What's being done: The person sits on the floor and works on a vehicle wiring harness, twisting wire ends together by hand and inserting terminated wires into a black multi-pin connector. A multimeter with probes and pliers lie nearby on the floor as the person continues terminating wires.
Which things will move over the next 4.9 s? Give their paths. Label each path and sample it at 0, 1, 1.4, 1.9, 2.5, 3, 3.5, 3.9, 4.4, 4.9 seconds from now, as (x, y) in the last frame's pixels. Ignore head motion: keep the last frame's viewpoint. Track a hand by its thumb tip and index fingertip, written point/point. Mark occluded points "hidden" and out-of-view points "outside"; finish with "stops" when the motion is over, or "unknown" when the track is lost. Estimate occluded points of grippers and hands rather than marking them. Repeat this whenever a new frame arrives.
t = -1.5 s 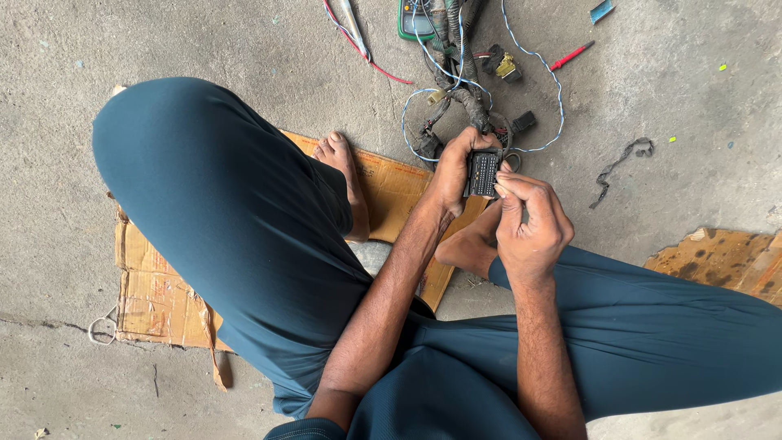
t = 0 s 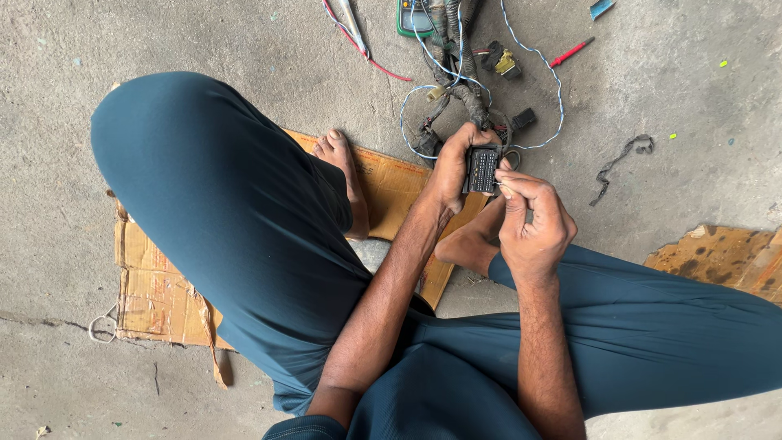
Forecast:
black multi-pin harness connector: (483, 170) (481, 170) (481, 170) (476, 160) (479, 151) (482, 150) stops
left hand: (480, 131)/(498, 143) (477, 130)/(494, 147) (478, 130)/(496, 147) (476, 124)/(495, 139) (485, 107)/(497, 122) stops

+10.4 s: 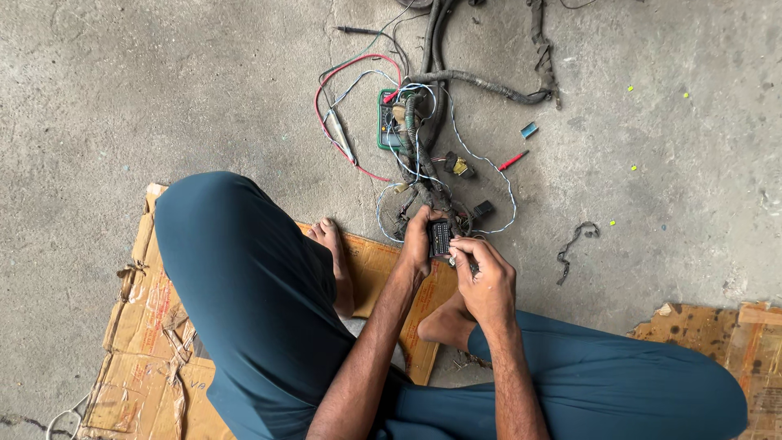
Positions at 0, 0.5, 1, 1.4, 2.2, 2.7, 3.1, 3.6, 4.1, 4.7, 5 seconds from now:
right hand: (454, 250)/(457, 241) (454, 247)/(455, 238) (473, 237)/(475, 228) (458, 234)/(462, 225) (459, 235)/(462, 226) (455, 234)/(458, 226) stops

